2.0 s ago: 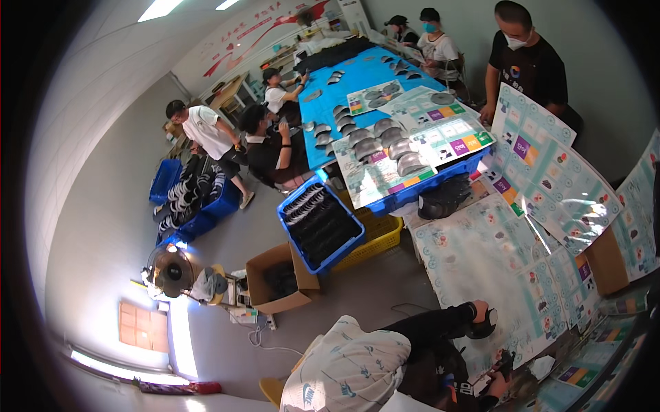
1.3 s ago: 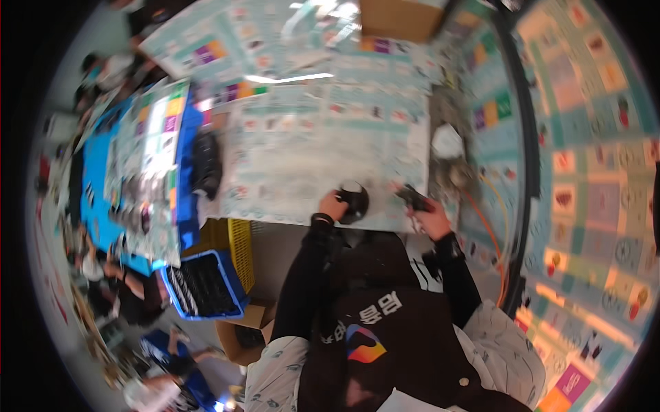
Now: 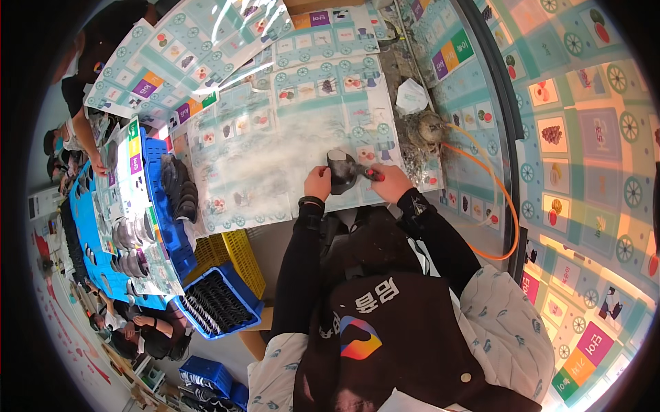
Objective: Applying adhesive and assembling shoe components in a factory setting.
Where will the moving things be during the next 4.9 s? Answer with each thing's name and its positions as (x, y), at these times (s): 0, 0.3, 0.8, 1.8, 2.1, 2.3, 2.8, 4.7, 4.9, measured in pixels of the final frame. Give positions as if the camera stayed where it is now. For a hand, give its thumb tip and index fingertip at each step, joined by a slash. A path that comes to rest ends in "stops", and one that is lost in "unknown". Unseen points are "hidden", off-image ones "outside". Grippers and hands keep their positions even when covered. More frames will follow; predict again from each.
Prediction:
adhesive spray gun with red handle: (369, 173) (370, 187) (370, 181) (362, 171) (362, 171) (364, 172) (324, 181) (393, 164) (393, 164)
black shoe toe cap: (341, 171) (343, 172) (340, 173) (340, 171) (336, 171) (336, 171) (336, 171) (142, 266) (144, 267)
left hand: (329, 166)/(326, 166) (329, 166)/(326, 166) (323, 167)/(321, 165) (320, 169)/(313, 167) (285, 185)/(286, 183) (270, 193)/(271, 191) (281, 178)/(260, 179) (156, 258)/(130, 256) (158, 258)/(133, 257)
right hand: (375, 177)/(373, 174) (378, 189)/(377, 185) (375, 186)/(374, 183) (363, 180)/(360, 172) (362, 177)/(357, 169) (364, 178)/(355, 170) (347, 182)/(338, 173) (329, 177)/(327, 168) (321, 174)/(319, 166)

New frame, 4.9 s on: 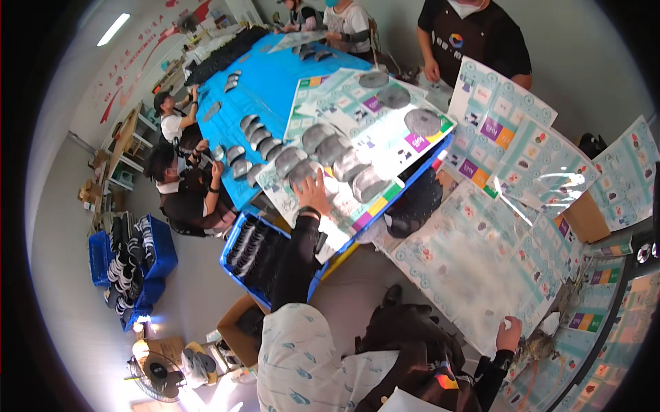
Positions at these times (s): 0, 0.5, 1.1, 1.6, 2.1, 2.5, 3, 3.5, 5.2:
black shoe toe cap: hidden hidden (397, 229) (467, 291) (526, 333) (493, 331) (495, 326) (497, 327) (507, 332)
left hand: (330, 201)/(318, 167) (403, 245)/(397, 241) (392, 232)/(393, 236) (455, 294)/(454, 283) (507, 332)/(511, 325) (489, 321)/(487, 320) (490, 319)/(488, 311) (490, 316)/(487, 311) (494, 321)/(491, 313)
right hand: (504, 323)/(508, 319) (507, 325)/(511, 320) (498, 353)/(502, 349) (486, 338)/(492, 324) (520, 357)/(528, 343) (504, 357)/(512, 351) (515, 361)/(519, 351) (514, 353)/(514, 347) (507, 359)/(506, 356)

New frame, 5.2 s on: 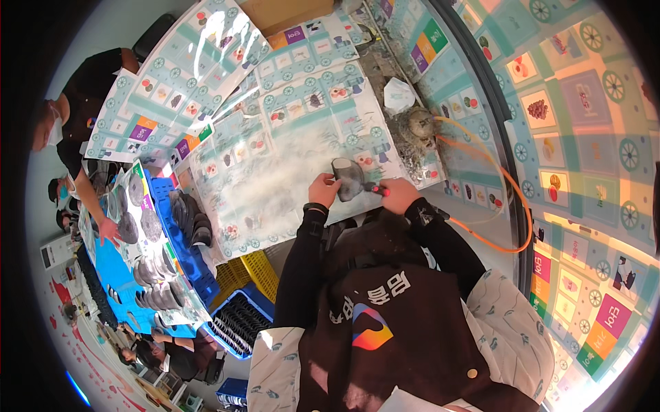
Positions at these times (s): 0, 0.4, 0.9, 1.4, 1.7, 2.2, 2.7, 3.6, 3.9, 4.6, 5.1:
adhesive spray gun with red handle: (374, 188) (364, 182) (366, 170) (363, 188) (389, 163) (394, 171) (378, 171) (378, 171) (378, 171) (378, 171) (393, 166)
black shoe toe cap: (348, 178) (345, 179) (345, 176) (345, 176) (345, 175) (318, 169) (178, 299) (180, 293) stops
black shoe toe cap: hidden hidden hidden hidden hidden hidden hidden hidden (219, 230) (245, 226) (306, 198)
left hand: (338, 178)/(330, 174) (327, 178)/(321, 175) (282, 197)/(282, 196) (293, 191)/(291, 192) (350, 169)/(304, 170) (336, 173)/(292, 159) (196, 283)/(164, 288) (217, 233)/(226, 232) (222, 231)/(226, 231) (241, 240)/(231, 232) (299, 205)/(297, 200)
right hand: (385, 192)/(383, 189) (369, 192)/(364, 182) (369, 177)/(359, 170) (375, 189)/(364, 183) (391, 176)/(390, 167) (405, 173)/(402, 158) (378, 171)/(374, 162) (349, 209)/(346, 199) (381, 224)/(381, 215) (404, 188)/(407, 169) (403, 181)/(401, 160)

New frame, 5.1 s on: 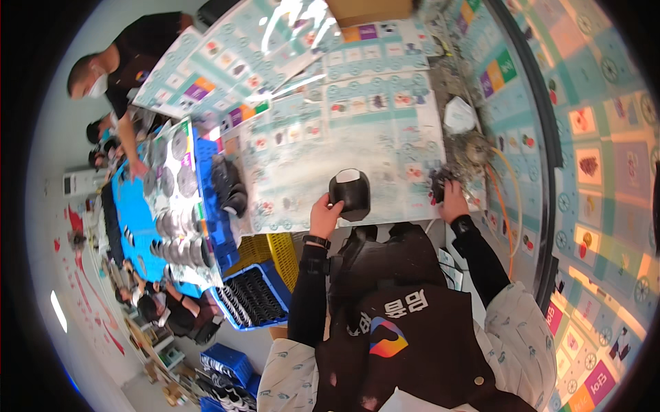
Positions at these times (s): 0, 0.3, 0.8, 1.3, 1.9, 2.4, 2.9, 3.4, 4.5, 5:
adhesive spray gun with red handle: (440, 184) (430, 186) (401, 176) (402, 177) (405, 195) (403, 195) (401, 197) (393, 171) (398, 175) (439, 188)
black shoe toe cap: (350, 195) (376, 180) (378, 177) (380, 178) (380, 178) (382, 178) (379, 177) (375, 177) (375, 177) (376, 168)
left hand: (341, 200)/(340, 194) (367, 182)/(363, 176) (368, 174)/(363, 170) (372, 177)/(367, 170) (370, 177)/(366, 170) (372, 177)/(366, 170) (370, 181)/(365, 171) (341, 183)/(336, 176) (338, 174)/(321, 172) (384, 176)/(347, 157)
right hand: (444, 201)/(447, 180) (432, 202)/(429, 188) (410, 185)/(410, 179) (410, 186)/(409, 182) (416, 201)/(416, 197) (411, 199)/(409, 195) (411, 204)/(412, 199) (397, 180)/(396, 174) (402, 183)/(399, 182) (442, 203)/(446, 188)

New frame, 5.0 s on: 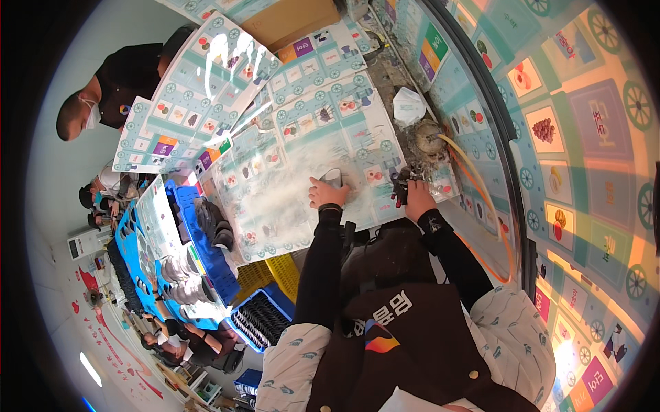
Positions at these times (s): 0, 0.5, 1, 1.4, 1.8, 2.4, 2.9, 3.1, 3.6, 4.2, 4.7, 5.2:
adhesive spray gun with red handle: (401, 186) (399, 193) (398, 191) (398, 191) (398, 191) (398, 191) (398, 191) (398, 191) (398, 191) (388, 193) (363, 197) (374, 187)
black shoe toe cap: (333, 182) (277, 235) (206, 314) (192, 311) (190, 316) stops
black shoe toe cap: hidden hidden hidden hidden (212, 256) (245, 236) (278, 238) (283, 223) (305, 212) (344, 193) stops
left hand: (347, 186)/(308, 177) (281, 232)/(258, 219) (209, 306)/(209, 325) (191, 300)/(199, 322) (189, 298)/(187, 295) (246, 239)/(251, 242) (276, 243)/(272, 235) (280, 235)/(270, 224) (306, 223)/(302, 205) (339, 193)/(330, 186) (332, 189)/(333, 185) (336, 188)/(338, 185)
right hand: (411, 199)/(411, 183) (404, 188)/(401, 175) (369, 185)/(366, 177) (320, 216)/(317, 209) (306, 230)/(303, 222) (379, 262)/(380, 253) (409, 206)/(409, 191) (418, 202)/(417, 182) (414, 201)/(409, 181) (396, 208)/(387, 198) (371, 199)/(368, 194) (378, 198)/(379, 190)

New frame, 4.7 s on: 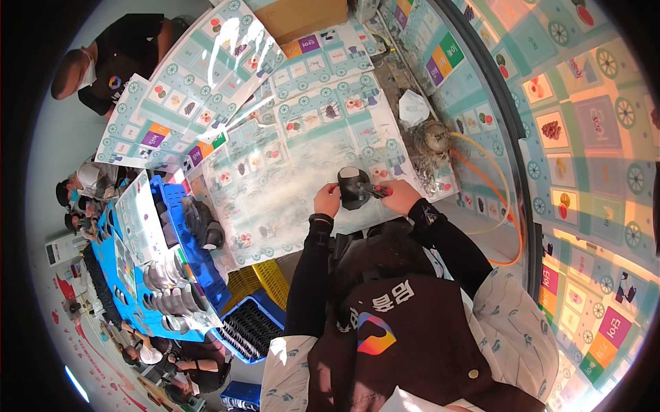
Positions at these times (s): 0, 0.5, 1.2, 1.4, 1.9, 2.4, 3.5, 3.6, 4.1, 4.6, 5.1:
adhesive spray gun with red handle: (374, 192) (385, 181) (380, 199) (384, 195) (370, 198) (357, 185) (422, 172) (420, 176) (410, 185) (378, 229) (476, 363)
black shoe toe cap: (354, 187) (357, 186) (355, 188) (358, 187) (351, 188) (347, 187) (353, 178) (342, 185) (195, 332) hidden hidden
left hand: (337, 185)/(336, 182) (341, 184)/(342, 181) (339, 183)/(339, 181) (345, 182)/(343, 181) (338, 184)/(333, 181) (314, 192)/(311, 188) (359, 184)/(318, 178) (363, 181)/(326, 172) (208, 302)/(204, 331) (190, 244)/(177, 248) (552, 330)/(586, 327)
right hand: (384, 193)/(380, 188) (392, 191)/(391, 184) (386, 202)/(381, 196) (389, 202)/(389, 195) (382, 206)/(378, 200) (365, 188)/(362, 186) (410, 184)/(408, 172) (423, 185)/(422, 168) (402, 187)/(398, 176) (390, 246)/(393, 229) unknown

